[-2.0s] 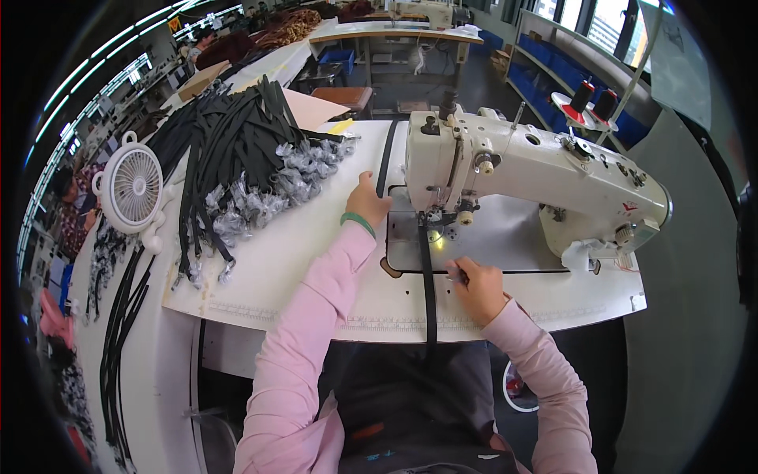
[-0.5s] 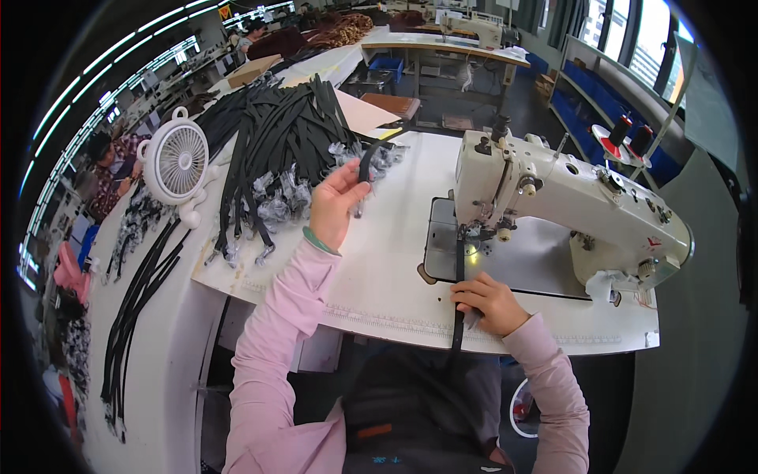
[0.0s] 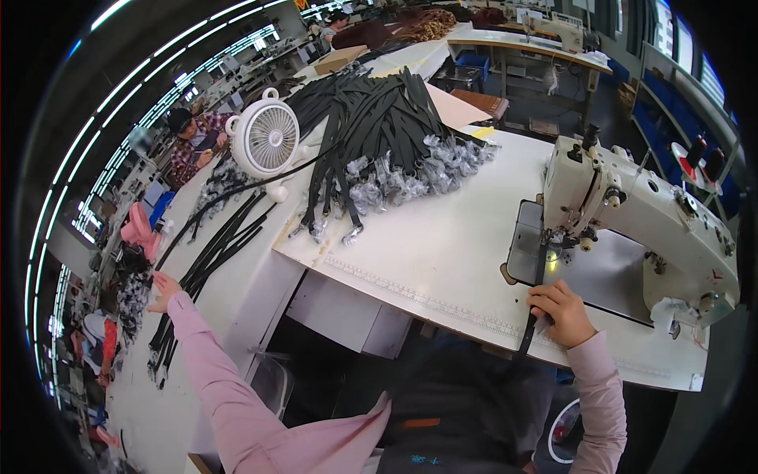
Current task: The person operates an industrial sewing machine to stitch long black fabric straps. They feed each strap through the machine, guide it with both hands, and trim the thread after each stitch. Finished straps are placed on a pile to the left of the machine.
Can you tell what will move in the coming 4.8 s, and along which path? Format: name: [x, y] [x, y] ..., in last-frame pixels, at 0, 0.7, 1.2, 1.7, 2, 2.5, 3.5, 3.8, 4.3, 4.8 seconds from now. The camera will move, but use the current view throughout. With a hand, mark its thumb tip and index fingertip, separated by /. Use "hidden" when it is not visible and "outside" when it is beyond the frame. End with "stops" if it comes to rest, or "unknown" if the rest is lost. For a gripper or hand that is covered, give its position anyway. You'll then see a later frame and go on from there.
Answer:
black fabric strap: [529, 328] [519, 337] [523, 327] [524, 328] [525, 328] [535, 282] [535, 266] [535, 267] [539, 254] [543, 157]
thread snips: [542, 322] [533, 325] [537, 327] [537, 327] [539, 327] [539, 327] [537, 328] [538, 328] [549, 326] [566, 328]
left hand: [133, 312]/[141, 287] [505, 285]/[517, 272] [529, 274]/[533, 264] [530, 275]/[533, 265] [529, 275]/[534, 265] [528, 277]/[533, 267] [528, 285]/[536, 263] [526, 287]/[536, 263] [529, 276]/[534, 267] [530, 261]/[532, 255]
right hand: [534, 313]/[529, 303] [533, 316]/[530, 307] [533, 318]/[529, 306] [531, 317]/[530, 307] [533, 318]/[531, 308] [534, 318]/[531, 307] [538, 320]/[530, 306] [535, 319]/[530, 306] [541, 312]/[543, 304] [566, 317]/[565, 309]

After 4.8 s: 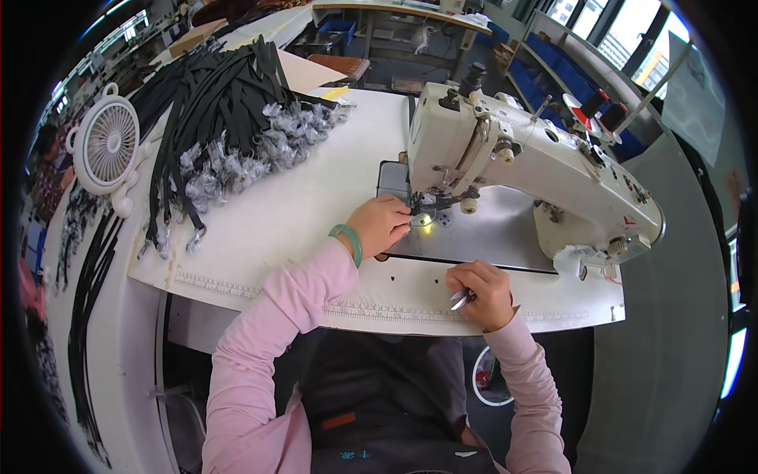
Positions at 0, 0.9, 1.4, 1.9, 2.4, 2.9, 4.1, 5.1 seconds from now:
black fabric strap: [412, 113] [404, 109] [412, 109] [422, 104] [359, 128] [346, 130] [347, 136] [366, 166]
thread snips: [462, 297] [671, 229] hidden hidden hidden hidden hidden hidden
left hand: [405, 228]/[407, 222] [400, 196]/[404, 192] [404, 195]/[408, 192] [407, 194]/[418, 189] [400, 212]/[389, 208] [400, 211]/[393, 209] [400, 206]/[393, 203] [413, 257]/[410, 246]
right hand: [459, 284]/[456, 277] [670, 213]/[668, 204] [662, 222]/[662, 223] [664, 224]/[660, 227] [661, 230]/[654, 235] [654, 242]/[647, 237] [664, 221]/[661, 223] [645, 245]/[641, 244]

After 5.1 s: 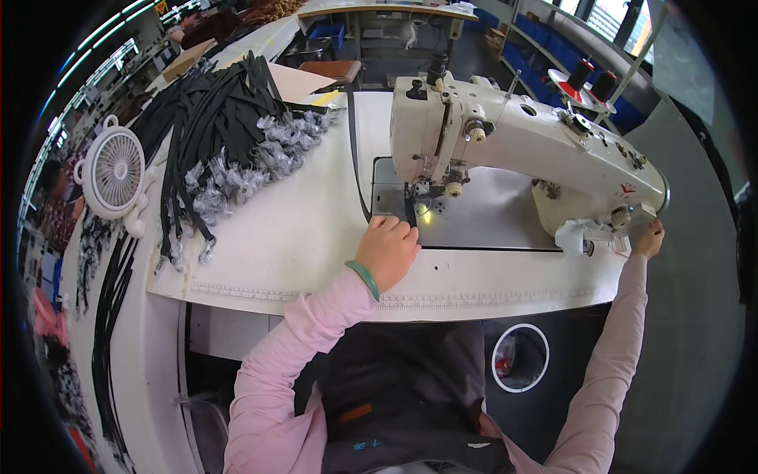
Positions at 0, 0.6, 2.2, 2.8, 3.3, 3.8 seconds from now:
black fabric strap: [355, 166] [360, 257] [414, 239] [421, 257] [414, 236] [411, 219]
thread snips: hidden [493, 270] [433, 290] [450, 265] [434, 291] [434, 291]
left hand: [411, 247]/[407, 237] [427, 309]/[414, 304] [402, 258]/[412, 239] [412, 249]/[412, 219] stops
right hand: [651, 214]/[646, 213] [489, 260]/[481, 253] [424, 286]/[416, 280] [441, 270]/[429, 252] [422, 287]/[414, 276] [428, 283]/[416, 276]

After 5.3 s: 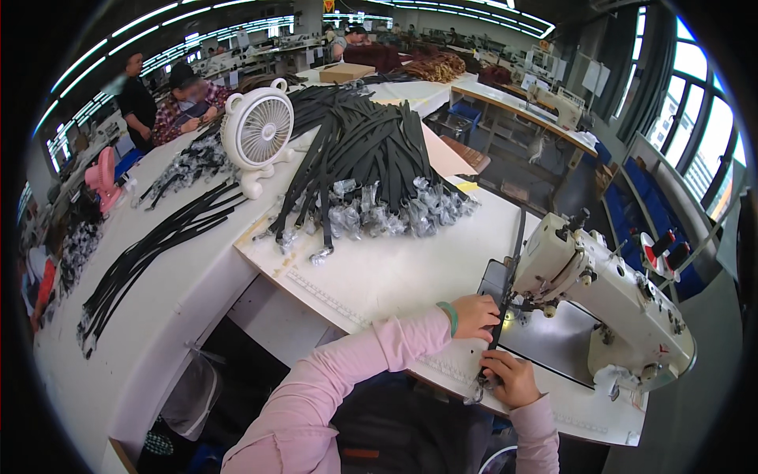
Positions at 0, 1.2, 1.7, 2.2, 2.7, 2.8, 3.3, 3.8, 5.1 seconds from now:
black fabric strap: [506, 296] [502, 309] [508, 296] [456, 282] [471, 332] [479, 333] [465, 314] [472, 319] [443, 352]
thread snips: [489, 382] [508, 371] [619, 385] [524, 415] [408, 423] [411, 427] [478, 361] [460, 351] [407, 399]
left hand: [487, 340]/[497, 322] [488, 319]/[498, 314] [505, 325]/[503, 314] [382, 379]/[395, 368] [422, 386]/[434, 388] [445, 386]/[456, 390] [431, 360]/[442, 357] [437, 376]/[448, 371] [384, 406]/[388, 394]
right hand: [493, 377]/[487, 364] [512, 367]/[512, 348] [615, 379]/[618, 369] [448, 406]/[440, 395] [398, 416]/[388, 420] [399, 427]/[400, 420] [476, 372]/[479, 368] [462, 357]/[467, 359] [408, 411]/[421, 399]

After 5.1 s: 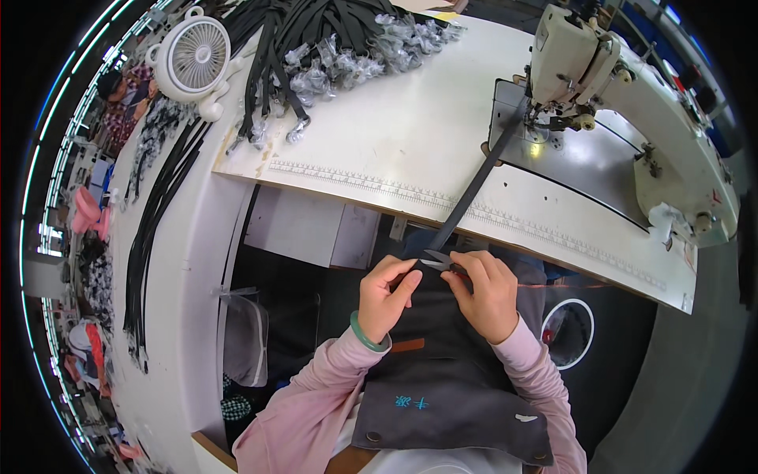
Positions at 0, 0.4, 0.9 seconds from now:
left hand: [418, 277]/[420, 262] [409, 265]/[405, 250] [408, 264]/[402, 263]
right hand: [447, 277]/[458, 258] [447, 275]/[457, 252] [437, 284]/[443, 264]

